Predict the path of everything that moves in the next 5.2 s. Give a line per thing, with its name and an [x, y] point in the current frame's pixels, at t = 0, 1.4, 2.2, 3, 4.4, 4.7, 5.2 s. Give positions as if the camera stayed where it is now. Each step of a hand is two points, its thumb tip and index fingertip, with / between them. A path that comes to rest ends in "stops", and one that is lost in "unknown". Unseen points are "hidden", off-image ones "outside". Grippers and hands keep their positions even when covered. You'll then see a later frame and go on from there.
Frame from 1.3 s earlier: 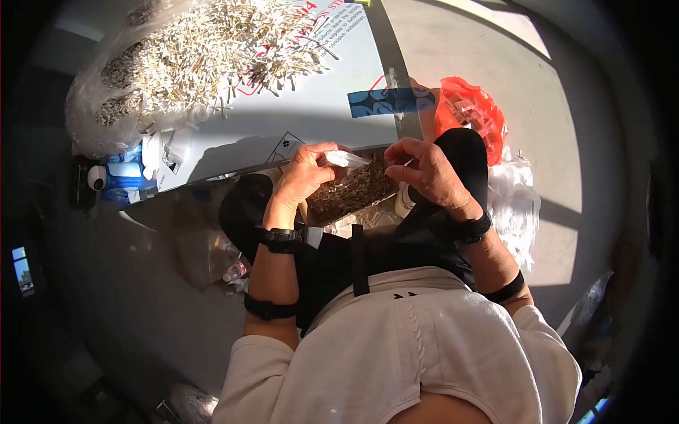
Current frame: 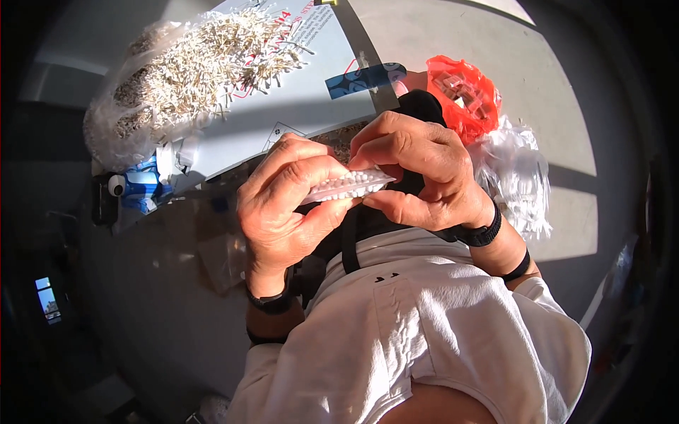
clear packet filled with cotton swabs: [348, 187] [333, 98] [338, 99] [337, 102] [337, 96] stops
left hand: [346, 193]/[338, 166] [333, 103]/[326, 95] [337, 99]/[338, 98] [333, 96]/[336, 97] [331, 95]/[332, 94] [336, 95]/[335, 95] [340, 101]/[335, 93]
right hand: [372, 201]/[361, 166] [342, 106]/[335, 94] [339, 94]/[339, 97] [340, 94]/[338, 95] [339, 94]/[338, 93] [341, 96]/[338, 92] [344, 99]/[341, 93]

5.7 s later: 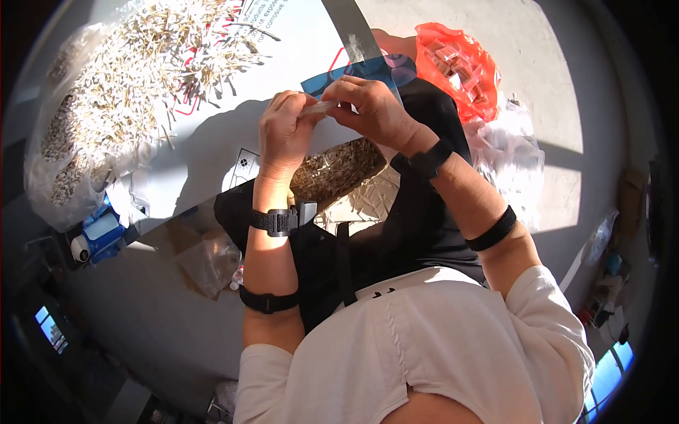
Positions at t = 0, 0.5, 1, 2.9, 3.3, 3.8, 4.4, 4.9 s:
clear packet filled with cotton swabs: [318, 108] [322, 116] [324, 160] [336, 191] [337, 186] [337, 195] [333, 183] [346, 178]
left hand: [321, 113]/[312, 107] [319, 118]/[310, 100] [322, 118]/[313, 122] [368, 204]/[352, 186] [340, 199]/[323, 175] [357, 203]/[350, 180] [333, 193]/[317, 168] [313, 176]/[311, 141]
right hand: [332, 111]/[327, 98] [331, 135]/[333, 130] [328, 168]/[338, 160] [353, 189]/[346, 169] [360, 186]/[354, 166] [358, 194]/[352, 170] [355, 192]/[353, 165] [358, 152]/[340, 121]

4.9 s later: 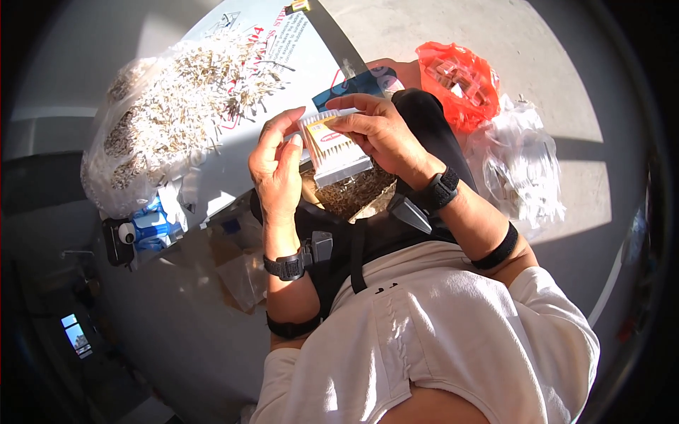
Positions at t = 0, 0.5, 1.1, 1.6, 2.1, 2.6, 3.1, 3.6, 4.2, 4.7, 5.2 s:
clear packet filled with cotton swabs: [333, 144] [331, 144] [330, 124] [333, 119] [335, 119] [336, 120] [337, 121] [337, 125] [340, 123] [339, 111] [339, 118]
left hand: [305, 138]/[301, 114] [334, 155]/[325, 131] [319, 125]/[321, 114] [324, 114]/[328, 109] [328, 119]/[330, 114] [336, 122]/[333, 113] [332, 125]/[329, 117] [339, 128]/[336, 119] [336, 125]/[335, 118] [335, 139]/[334, 131] [359, 133]/[318, 93]
right hand: [334, 120]/[326, 108] [338, 122]/[330, 117] [335, 135]/[327, 117] [337, 112]/[332, 112] [339, 115]/[334, 114] [346, 123]/[339, 110] [344, 120]/[340, 111] [347, 125]/[342, 119] [347, 121]/[344, 121] [362, 101]/[358, 110] [352, 125]/[346, 109]

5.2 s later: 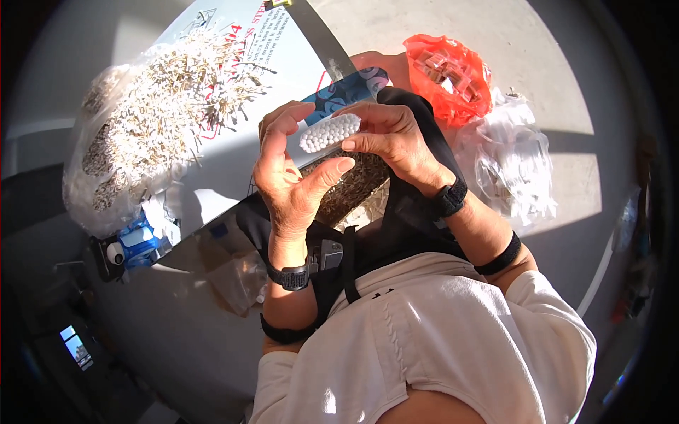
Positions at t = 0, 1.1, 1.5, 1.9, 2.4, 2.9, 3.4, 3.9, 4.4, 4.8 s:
clear packet filled with cotton swabs: [329, 134] [324, 149] [327, 131] [338, 140] [349, 134] [359, 135] [469, 77] hidden hidden hidden
left hand: [353, 158]/[305, 110] [355, 158]/[334, 130] [320, 141]/[292, 112] [351, 154]/[337, 125] [350, 146]/[335, 124] [353, 137]/[341, 123] [338, 133]/[329, 121] [300, 149]/[300, 151] [193, 213]/[185, 209] [187, 208]/[179, 203]
right hand: [344, 142]/[336, 123] [340, 148]/[329, 121] [346, 144]/[344, 120] [351, 149]/[349, 125] [355, 149]/[356, 125] [367, 134]/[364, 121] [462, 89]/[457, 91] [389, 112]/[383, 111] [339, 148]/[337, 147] [299, 154]/[302, 157]

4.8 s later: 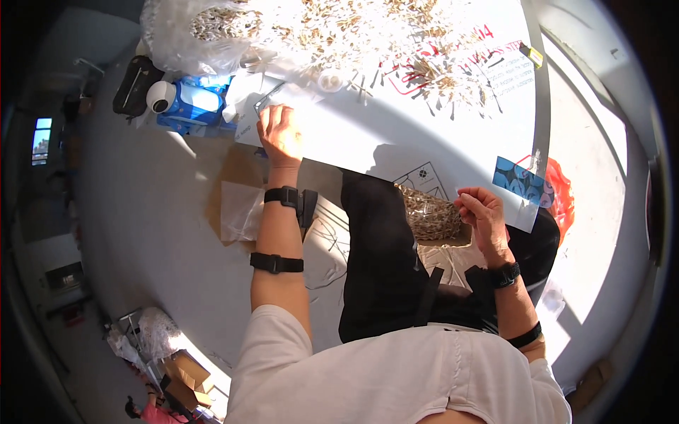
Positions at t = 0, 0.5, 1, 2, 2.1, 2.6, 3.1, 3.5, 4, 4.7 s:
small empty clear zip bag: hidden [435, 180] [444, 193] [512, 201] [519, 207] [530, 225] [551, 221] [559, 201] [551, 195] [550, 201]
left hand: [299, 123]/[294, 110] [387, 154]/[389, 148] [331, 84]/[332, 84] [491, 194]/[483, 196] [497, 200]/[488, 201] [519, 218]/[512, 219] [533, 201]/[538, 201] [549, 181]/[554, 178] [543, 179]/[548, 177] [542, 178]/[546, 180]
right hand: [464, 193]/[458, 193] [432, 180]/[425, 176] [447, 189]/[441, 187] [524, 201]/[527, 198] [526, 209]/[528, 209] [527, 220]/[522, 222] [543, 229]/[532, 239] [553, 200]/[549, 204] [541, 194]/[537, 196] [541, 198]/[537, 200]

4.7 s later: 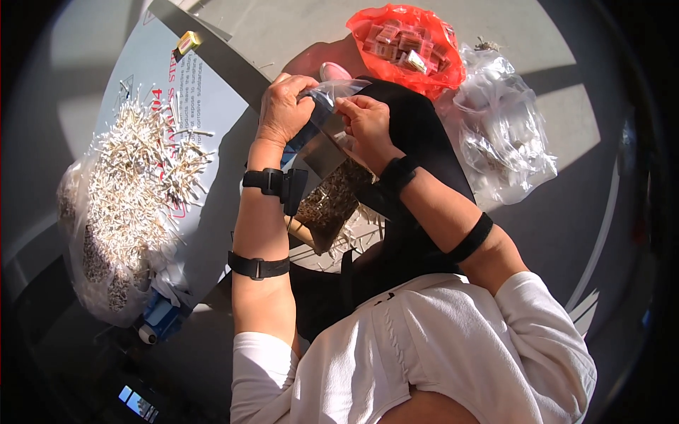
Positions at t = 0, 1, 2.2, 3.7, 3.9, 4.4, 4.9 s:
small empty clear zip bag: [337, 93] [314, 107] [301, 118] stops
small bunch of cotton swabs: hidden hidden hidden [212, 169] [222, 187] [232, 188] [232, 188]
left hand: [307, 91]/[314, 84] [287, 114]/[280, 114] [236, 205]/[234, 208] [179, 171]/[171, 172] [179, 169]/[174, 168] [185, 172]/[177, 164] [174, 178]/[161, 168]
right hand: [334, 99]/[334, 106] [313, 141]/[321, 143] [232, 329]/[221, 325] [229, 159]/[224, 156] [235, 175]/[232, 170] [198, 159]/[183, 140] [204, 146]/[194, 134]

